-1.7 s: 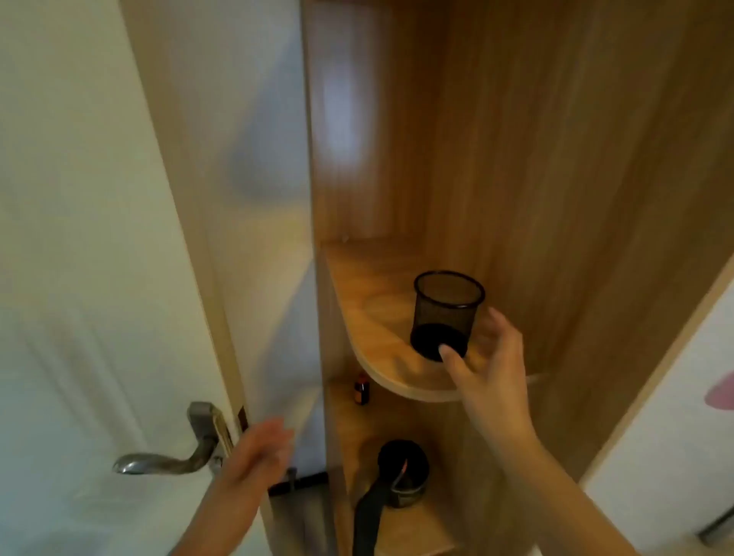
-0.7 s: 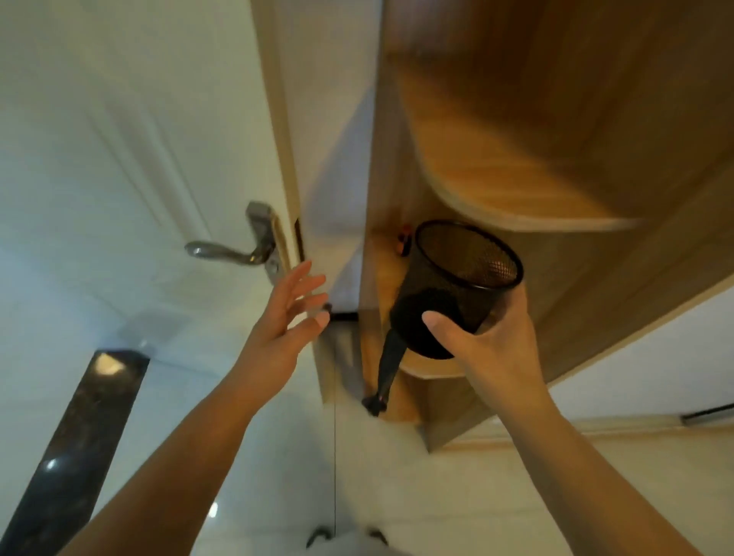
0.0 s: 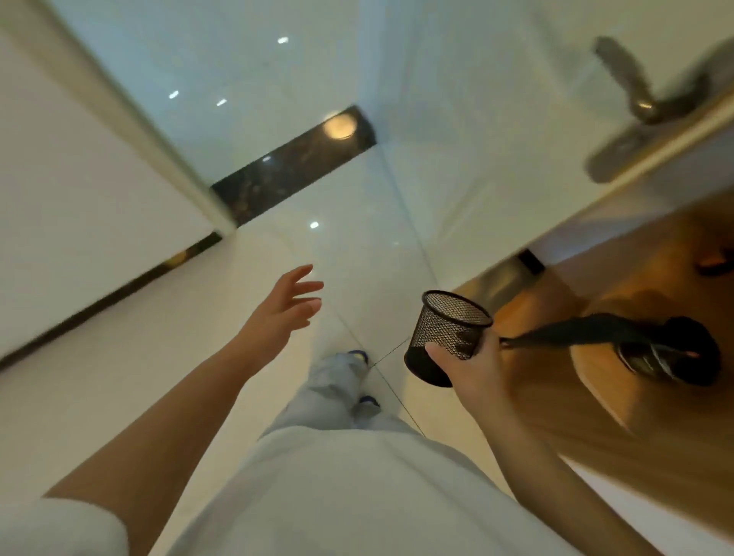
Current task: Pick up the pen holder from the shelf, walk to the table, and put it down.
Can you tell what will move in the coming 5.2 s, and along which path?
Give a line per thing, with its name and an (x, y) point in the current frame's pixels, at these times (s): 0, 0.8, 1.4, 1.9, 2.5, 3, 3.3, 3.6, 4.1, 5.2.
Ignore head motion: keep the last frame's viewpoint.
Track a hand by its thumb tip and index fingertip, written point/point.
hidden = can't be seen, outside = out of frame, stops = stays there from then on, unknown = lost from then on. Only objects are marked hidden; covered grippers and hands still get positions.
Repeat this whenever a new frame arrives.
black mesh pen holder: (447, 338) outside outside outside outside hidden hidden hidden hidden hidden
left hand: (322, 298)/(317, 266) outside outside outside unknown
right hand: (423, 345)/(460, 317) outside outside outside outside unknown

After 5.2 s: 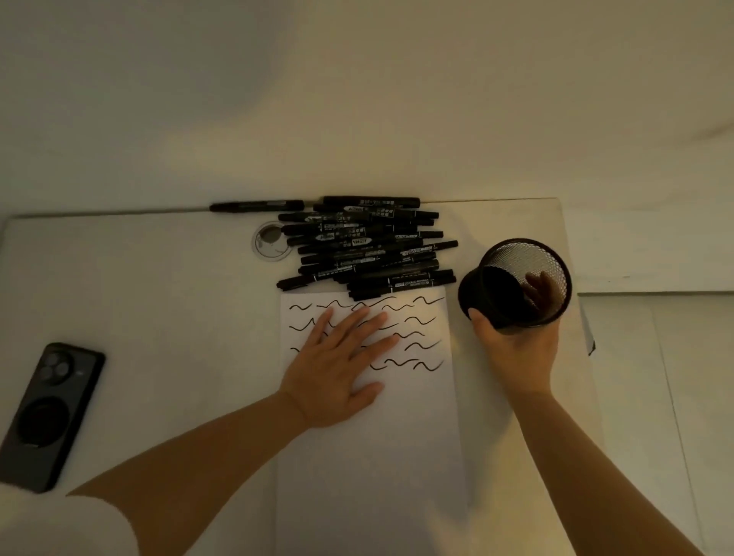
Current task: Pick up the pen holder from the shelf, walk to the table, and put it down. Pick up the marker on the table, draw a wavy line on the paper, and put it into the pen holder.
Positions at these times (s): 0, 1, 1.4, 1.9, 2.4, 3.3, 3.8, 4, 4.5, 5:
black mesh pen holder: (516, 287) (499, 296) stops
black marker: hidden hidden hidden (334, 226) (337, 219) (371, 425) (375, 451) (377, 462) (391, 390) (341, 385)
left hand: (382, 379)/(392, 332) (340, 390)/(351, 348) (331, 391)/(343, 349) (334, 394)/(344, 349) (336, 394)/(344, 351) (336, 444)/(334, 419) (339, 460)/(340, 484) (341, 466)/(346, 501) (268, 388)/(279, 408) (274, 370)/(285, 378)
right hand: (469, 312)/(529, 276) (469, 383)/(477, 359) (369, 288)/(366, 273) (352, 228)/(355, 209) (360, 224)/(367, 210) (399, 402)/(376, 412) (372, 421)/(355, 448) (375, 430)/(355, 457) (364, 380)/(367, 386) (319, 379)/(316, 388)

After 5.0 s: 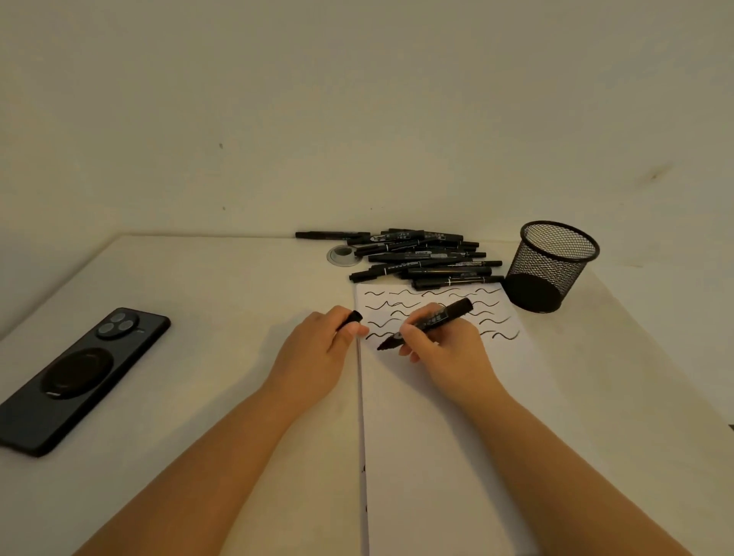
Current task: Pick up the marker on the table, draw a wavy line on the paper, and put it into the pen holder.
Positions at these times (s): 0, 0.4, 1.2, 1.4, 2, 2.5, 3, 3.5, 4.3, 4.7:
black marker: (427, 323) (445, 319) (434, 327) (450, 336) (468, 348) (418, 323) (489, 235) (561, 243) (563, 249) (563, 249)
black marker: hidden hidden hidden hidden hidden hidden hidden (400, 247) (441, 226) (473, 306)
left hand: (354, 319)/(364, 328) (354, 319)/(361, 329) (385, 340)/(392, 337) (402, 347)/(399, 347) (403, 358)/(405, 388) (374, 320)/(383, 330) (419, 235)/(413, 242) (389, 251)/(388, 248) (400, 245)/(407, 242) (430, 337)/(420, 332)
right hand: (402, 322)/(401, 327) (421, 318)/(420, 327) (413, 315)/(411, 325) (422, 312)/(411, 340) (427, 332)/(426, 360) (446, 296)/(448, 306) (486, 230)/(492, 217) (574, 220)/(599, 191) (536, 233)/(531, 234) (452, 289)/(440, 317)

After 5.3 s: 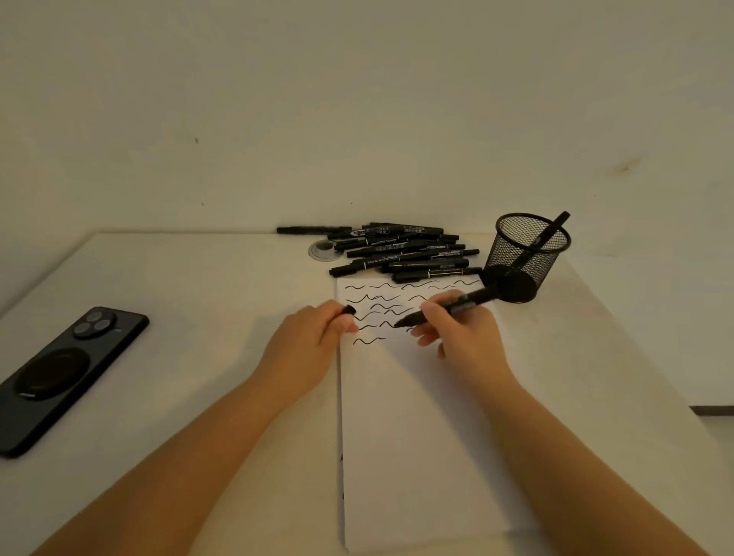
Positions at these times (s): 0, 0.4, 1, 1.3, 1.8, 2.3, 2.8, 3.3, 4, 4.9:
black marker: (447, 308) (430, 323) (453, 314) (441, 321) (457, 342) (466, 352) (390, 317) (483, 227) (533, 224) (515, 239)
black marker: hidden hidden hidden hidden hidden hidden hidden hidden (373, 237) (443, 239)
left hand: (347, 313)/(355, 325) (346, 320)/(354, 328) (366, 335)/(369, 337) (378, 342)/(381, 339) (403, 359)/(395, 364) (403, 368)/(411, 395) (357, 308)/(369, 308) (386, 227)/(397, 224) (355, 231)/(356, 226) (416, 269)/(429, 261)
right hand: (422, 301)/(419, 310) (404, 322)/(403, 328) (432, 308)/(427, 313) (424, 310)/(416, 319) (427, 323)/(419, 355) (426, 339)/(425, 369) (431, 310)/(429, 315) (473, 220)/(477, 213) (523, 223)/(538, 200) (449, 259)/(443, 257)

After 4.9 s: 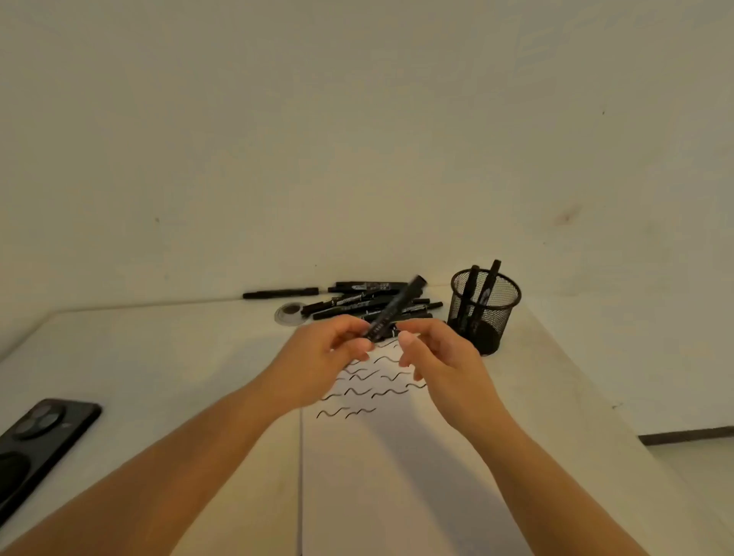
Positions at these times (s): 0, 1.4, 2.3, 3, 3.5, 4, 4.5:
black marker: (393, 310) (388, 507) (415, 440) (419, 393) (420, 393) (380, 417) (371, 436)
left hand: (370, 340)/(381, 332) (375, 473)/(382, 514) (389, 438)/(377, 436) (346, 422)/(350, 420) (344, 425)/(348, 425) (354, 426)/(355, 421) (365, 437)/(366, 431)
right hand: (398, 332)/(392, 330) (398, 431)/(399, 451) (389, 404)/(399, 429) (409, 375)/(407, 385) (417, 371)/(417, 379) (406, 381)/(392, 399) (397, 396)/(383, 422)

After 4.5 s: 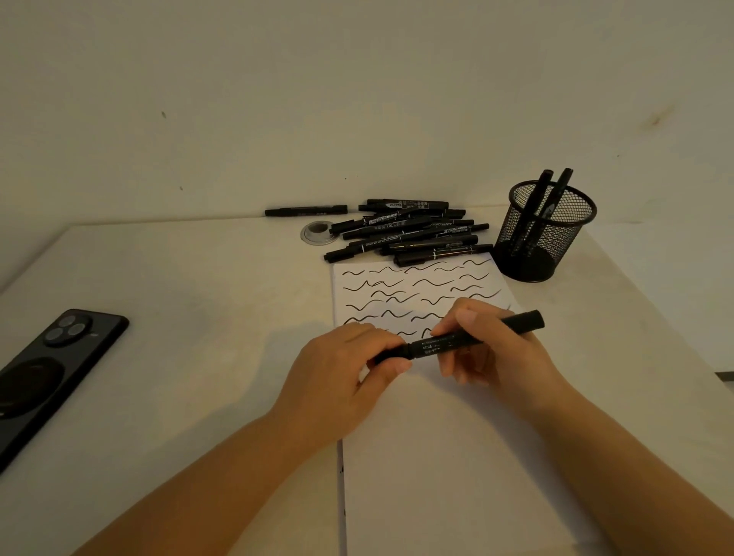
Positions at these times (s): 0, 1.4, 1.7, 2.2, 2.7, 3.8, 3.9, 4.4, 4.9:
black marker: (461, 338) (473, 340) (414, 319) (495, 198) (593, 168) (567, 203) stops
black marker: (306, 210) (306, 210) (306, 210) (306, 210) (312, 209) (393, 205) (417, 223) (469, 338) (519, 364)
left hand: (412, 354)/(408, 350) (408, 345)/(427, 356) (378, 322)/(388, 324) (384, 238)/(368, 236) (298, 215)/(302, 199) (371, 220)/(370, 212) (395, 242)/(399, 232) (427, 349)/(426, 332) (434, 372)/(440, 420)
right hand: (450, 312)/(433, 339) (450, 322)/(441, 345) (445, 307)/(442, 302) (486, 216)/(492, 198) (573, 174)/(585, 156) (522, 211)/(516, 197) (466, 238)/(462, 225) (500, 296)/(472, 312) (466, 326)/(470, 364)

